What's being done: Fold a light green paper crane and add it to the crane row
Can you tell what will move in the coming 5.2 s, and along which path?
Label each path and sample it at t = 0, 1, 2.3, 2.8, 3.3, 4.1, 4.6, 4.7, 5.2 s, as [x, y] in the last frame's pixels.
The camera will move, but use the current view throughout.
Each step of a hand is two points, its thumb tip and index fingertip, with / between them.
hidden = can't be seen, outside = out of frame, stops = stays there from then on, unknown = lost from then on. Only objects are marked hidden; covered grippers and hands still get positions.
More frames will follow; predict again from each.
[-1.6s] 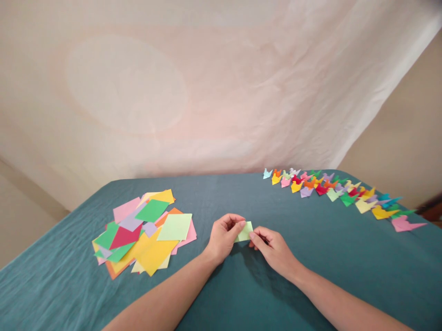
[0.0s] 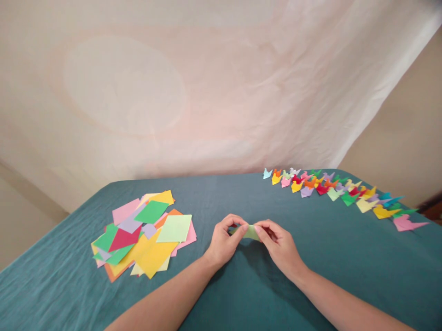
folded light green origami paper: [251, 233] [252, 228] [254, 232] [254, 232] [254, 232] [255, 233] [255, 236] [255, 236] [252, 223]
left hand: [247, 226]/[248, 228] [248, 228]/[250, 223] [253, 232]/[255, 233] [251, 230]/[253, 237] [255, 237]/[255, 234] [252, 232]/[255, 230] [252, 232]/[258, 235] [252, 231]/[258, 236] [246, 221]/[250, 219]
right hand: [257, 229]/[254, 231] [260, 227]/[256, 227] [257, 228]/[251, 227] [258, 226]/[252, 225] [258, 227]/[252, 226] [258, 227]/[251, 226] [256, 228]/[251, 230] [255, 227]/[252, 231] [250, 213]/[248, 216]

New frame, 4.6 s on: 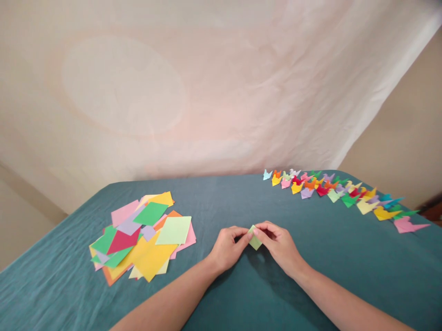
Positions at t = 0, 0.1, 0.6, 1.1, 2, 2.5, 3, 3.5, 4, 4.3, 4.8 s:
folded light green origami paper: [255, 238] [255, 239] [252, 225] stops
left hand: [252, 234]/[258, 237] [252, 233]/[258, 239] [246, 223]/[250, 221] [243, 222]/[246, 224] [242, 230]/[251, 225] [242, 231]/[252, 225] [243, 232]/[253, 226] [243, 233]/[251, 228] [243, 235]/[252, 229] [243, 236]/[253, 231] [239, 236]/[254, 234]
right hand: [256, 230]/[251, 232] [255, 229]/[252, 233] [250, 215]/[248, 218] [249, 214]/[248, 220] [248, 217]/[248, 218] stops

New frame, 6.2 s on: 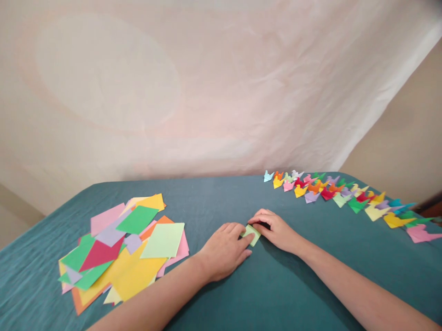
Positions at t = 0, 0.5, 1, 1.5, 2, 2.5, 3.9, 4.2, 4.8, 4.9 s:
left hand: [251, 252]/[255, 239] [253, 255]/[255, 240] [254, 257]/[256, 240] [246, 241]/[254, 231] [239, 235]/[250, 225] [237, 234]/[249, 219] [243, 241]/[255, 236] [246, 244]/[256, 237] [242, 250]/[254, 242] [241, 251]/[252, 242]
right hand: [254, 224]/[248, 225] [255, 225]/[249, 227] [254, 225]/[248, 226] [253, 225]/[248, 227] [253, 227]/[249, 226] [249, 228]/[249, 226] [255, 226]/[251, 226] [253, 227]/[252, 225] [257, 234]/[253, 224] [257, 234]/[252, 224]

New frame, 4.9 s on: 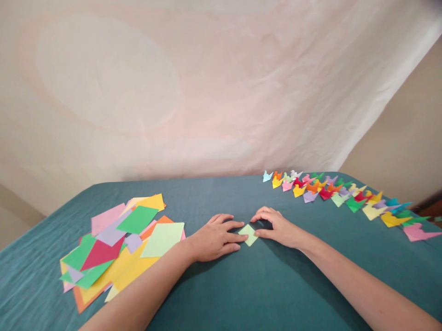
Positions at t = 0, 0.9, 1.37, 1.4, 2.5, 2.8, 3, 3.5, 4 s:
folded light green origami paper: [249, 234] [248, 234] [248, 235] [248, 235] [246, 231] [245, 230] [245, 230] [247, 226] [249, 224]
left hand: [240, 250]/[251, 241] [240, 240]/[245, 240] [242, 240]/[244, 237] [242, 240]/[244, 237] [243, 230]/[246, 230] [242, 229]/[245, 233] [243, 231]/[245, 234] [245, 233]/[243, 243] [241, 227]/[243, 242]
right hand: [256, 234]/[251, 223] [255, 231]/[251, 223] [250, 241]/[250, 228] [250, 241]/[250, 228] [251, 226]/[250, 234] [250, 228]/[250, 235] [251, 228]/[250, 235] [252, 224]/[252, 232] [253, 222]/[255, 230]

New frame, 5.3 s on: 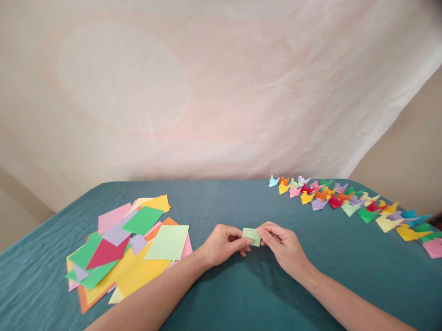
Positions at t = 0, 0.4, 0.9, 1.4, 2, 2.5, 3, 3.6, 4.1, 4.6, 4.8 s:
left hand: [254, 242]/[251, 252] [254, 241]/[249, 254] [249, 236]/[249, 247] [250, 238]/[251, 246] [250, 236]/[251, 242] [247, 225]/[260, 247] [248, 227]/[260, 241] [248, 228]/[260, 242] [250, 231]/[262, 244] [253, 235]/[263, 243] [253, 235]/[263, 244]
right hand: [261, 231]/[260, 244] [258, 234]/[253, 239] [259, 232]/[257, 244] [258, 235]/[254, 242] [256, 236]/[256, 240] [257, 238]/[252, 240] [258, 237]/[253, 232] [256, 236]/[254, 234] [256, 234]/[255, 238] stops

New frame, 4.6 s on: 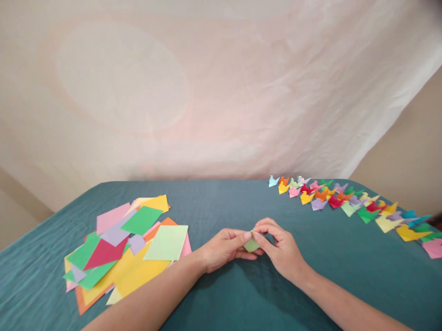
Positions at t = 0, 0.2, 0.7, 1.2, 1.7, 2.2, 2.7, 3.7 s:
folded light green origami paper: [251, 243] [252, 244] [253, 244] [253, 245] [251, 239] [252, 243] [255, 240] [247, 234]
left hand: [252, 235]/[263, 243] [253, 235]/[263, 244] [254, 238]/[253, 256] [255, 239]/[259, 254] [252, 235]/[247, 245] [252, 239]/[249, 249] [254, 242]/[251, 248] [242, 226]/[247, 226]
right hand: [256, 234]/[254, 238] [256, 235]/[254, 238] [256, 235]/[255, 240] [256, 233]/[256, 240] [258, 229]/[257, 236] [255, 233]/[255, 240] [258, 230]/[258, 238] [263, 239]/[250, 224]

